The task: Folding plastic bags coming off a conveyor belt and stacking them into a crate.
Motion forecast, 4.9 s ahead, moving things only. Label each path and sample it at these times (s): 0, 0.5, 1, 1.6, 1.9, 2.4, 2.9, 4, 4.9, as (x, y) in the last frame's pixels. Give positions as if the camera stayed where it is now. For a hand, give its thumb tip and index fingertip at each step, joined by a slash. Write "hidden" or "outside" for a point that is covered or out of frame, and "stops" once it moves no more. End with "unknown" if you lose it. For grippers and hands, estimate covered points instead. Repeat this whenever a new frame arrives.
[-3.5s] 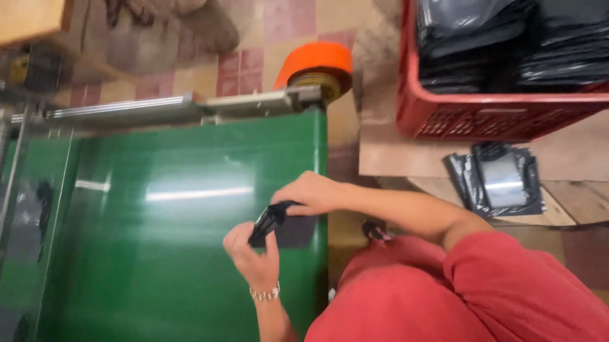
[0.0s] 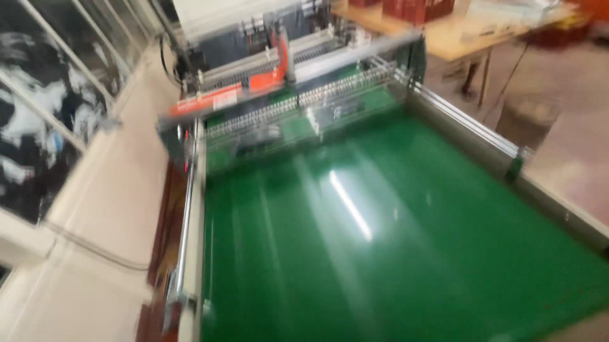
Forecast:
black plastic bag: (335, 112) (335, 112) (335, 112) (335, 112) (335, 112) (335, 112) (439, 235) (426, 251) (429, 257)

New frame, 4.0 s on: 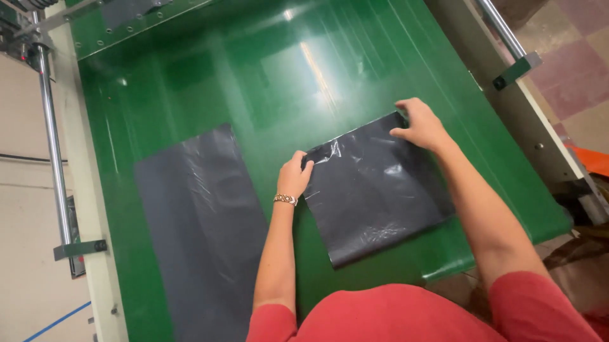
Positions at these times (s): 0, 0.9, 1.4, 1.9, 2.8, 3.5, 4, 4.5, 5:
black plastic bag: (376, 188) (373, 209) (393, 216) (388, 210) (411, 207) stops
black plastic bag: (205, 237) (205, 237) (205, 237) (205, 237) (205, 237) (183, 250) (211, 186) (209, 185) (191, 212)
left hand: (313, 162)/(308, 157) (297, 201)/(324, 196) (389, 223)/(378, 197) (356, 255)/(348, 257) (330, 283)/(307, 254) (170, 321)/(169, 313) (150, 178)/(141, 171) (153, 170)/(133, 164) (131, 203)/(167, 190)
right hand: (391, 136)/(397, 106) (427, 207)/(423, 206) (358, 223)/(358, 191) (375, 250)/(368, 218) (398, 275)/(404, 261) (267, 286)/(264, 282) (220, 140)/(225, 134) (224, 142)/(229, 122) (216, 190)/(210, 188)

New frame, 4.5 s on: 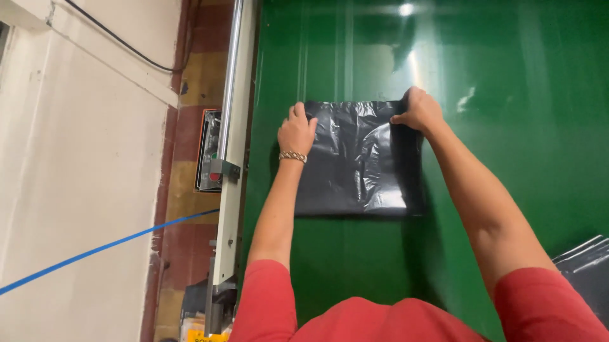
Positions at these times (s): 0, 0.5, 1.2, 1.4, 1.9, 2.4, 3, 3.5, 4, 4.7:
black plastic bag: (585, 276) (585, 276) (585, 276) (585, 276) (585, 276) (585, 276) (585, 276) (584, 273) outside outside
black plastic bag: (358, 158) (353, 182) (354, 188) (343, 191) (364, 227) (374, 201) (567, 272) (582, 269) outside outside
left hand: (316, 120)/(302, 107) (284, 146)/(322, 147) (349, 205)/(336, 170) (320, 227)/(312, 195) (347, 210)/(352, 238) (367, 196)/(353, 192) (566, 266)/(544, 249) (593, 261)/(575, 249) outside outside
right hand: (394, 121)/(408, 101) (396, 171)/(400, 168) (353, 199)/(366, 166) (379, 194)/(396, 164) (365, 269)/(353, 254) (385, 214)/(380, 216) outside outside outside outside

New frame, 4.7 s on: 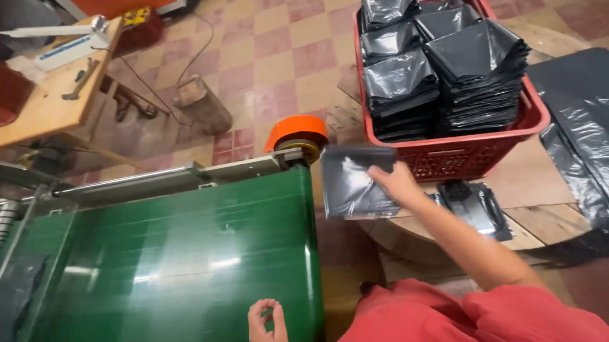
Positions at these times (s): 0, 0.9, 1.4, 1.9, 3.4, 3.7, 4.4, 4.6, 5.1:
black plastic bag: (359, 181) (394, 39) hidden hidden hidden hidden hidden hidden hidden
black plastic bag: (359, 181) (393, 35) hidden hidden hidden hidden hidden hidden hidden
left hand: (277, 306)/(273, 301) (306, 294)/(304, 291) (307, 306)/(306, 305) outside unknown
right hand: (369, 170)/(375, 172) (401, 26)/(402, 21) unknown

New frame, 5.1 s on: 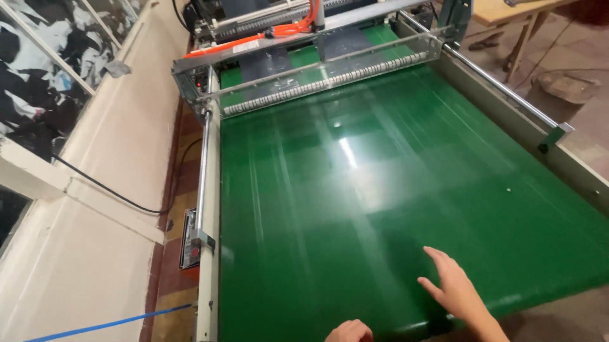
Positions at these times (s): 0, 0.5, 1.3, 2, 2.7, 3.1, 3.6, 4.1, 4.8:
black plastic bag: (347, 52) (347, 52) (347, 52) (474, 205) (443, 211) (443, 210) (441, 209) (449, 223) (451, 224)
left hand: outside (412, 326)/(408, 324) (475, 329)/(475, 284) (477, 295)/(472, 289) (392, 180)/(389, 187) (390, 191)/(381, 184) (454, 215)/(443, 208) (381, 206)/(394, 214) (447, 236)/(431, 210)
right hand: (421, 280)/(426, 249) (465, 275)/(469, 247) (527, 235)/(550, 225) (564, 244)/(565, 226) (471, 181)/(477, 176) (467, 180)/(475, 170) (457, 178)/(458, 171) (506, 230)/(495, 222) (433, 226)/(436, 201)

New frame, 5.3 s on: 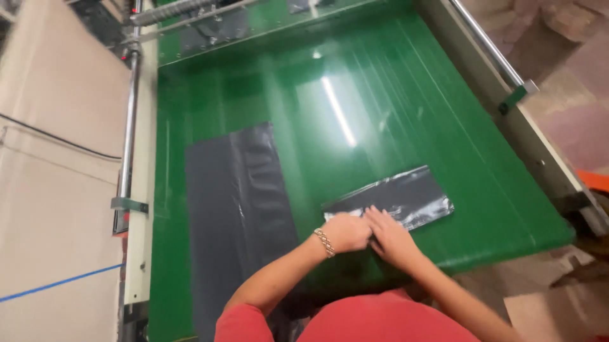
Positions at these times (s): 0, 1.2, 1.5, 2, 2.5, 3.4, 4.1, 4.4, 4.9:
black plastic bag: (392, 202) (412, 203) stops
black plastic bag: (240, 223) (240, 223) (240, 223) (240, 223) (234, 207) (257, 176) (259, 178) (259, 177) (244, 174)
left hand: (366, 236)/(368, 225) (242, 314)/(248, 289) (204, 291)/(194, 269) (140, 215)/(120, 211) (198, 210)/(221, 225) (134, 213)/(110, 217) (141, 210)/(123, 214) (147, 208)/(126, 213) (220, 183)/(218, 179)
right hand: (370, 243)/(365, 220) (301, 317)/(270, 288) (297, 289)/(276, 280) (281, 301)/(274, 281) (281, 246)/(265, 243) (259, 141)/(260, 121) (256, 144)/(265, 124) (257, 142)/(266, 126) (252, 140)/(254, 127)

